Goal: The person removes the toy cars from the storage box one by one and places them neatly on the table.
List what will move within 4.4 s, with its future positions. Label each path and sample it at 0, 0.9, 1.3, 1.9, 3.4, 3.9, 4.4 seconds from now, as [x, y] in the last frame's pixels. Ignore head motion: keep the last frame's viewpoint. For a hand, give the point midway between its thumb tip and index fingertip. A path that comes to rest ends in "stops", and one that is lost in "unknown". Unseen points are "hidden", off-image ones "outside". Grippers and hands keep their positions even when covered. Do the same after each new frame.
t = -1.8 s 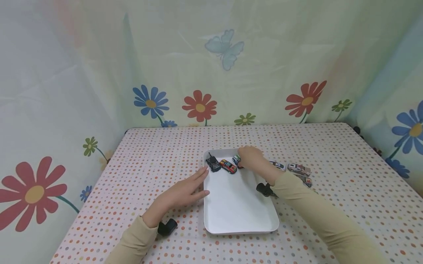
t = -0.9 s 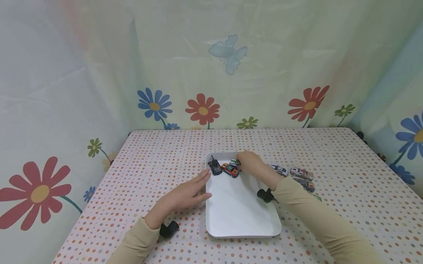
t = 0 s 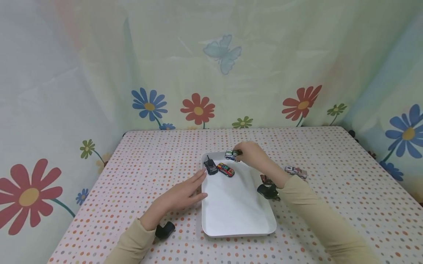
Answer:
white and green toy car: [233, 155] [285, 169] [301, 185] [294, 204] [286, 209] stops
right hand: [245, 156] [296, 170] [312, 186] [306, 205] [259, 155] [235, 147] [235, 161]

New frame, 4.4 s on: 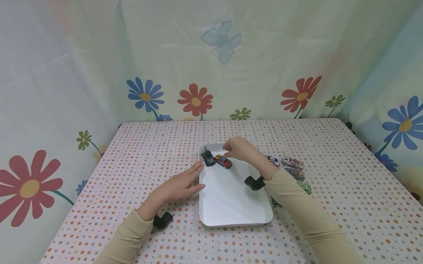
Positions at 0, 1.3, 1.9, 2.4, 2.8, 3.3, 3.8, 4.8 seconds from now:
orange toy car: [223, 161] [219, 155] [225, 152] [262, 142] [301, 148] [317, 163] [318, 167] [320, 168]
right hand: [232, 154] [231, 157] [238, 152] [275, 142] [313, 148] [331, 163] [333, 167] [249, 136]

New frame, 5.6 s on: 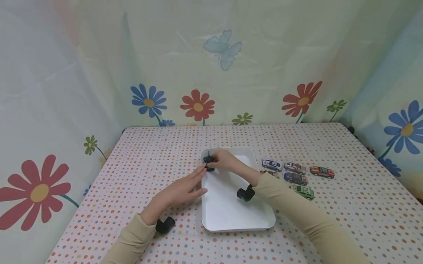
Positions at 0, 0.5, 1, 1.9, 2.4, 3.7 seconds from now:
black toy tank: [209, 163] [209, 161] [215, 162] [233, 157] [268, 152] [326, 182]
right hand: [220, 166] [218, 164] [225, 163] [244, 158] [279, 153] [338, 184]

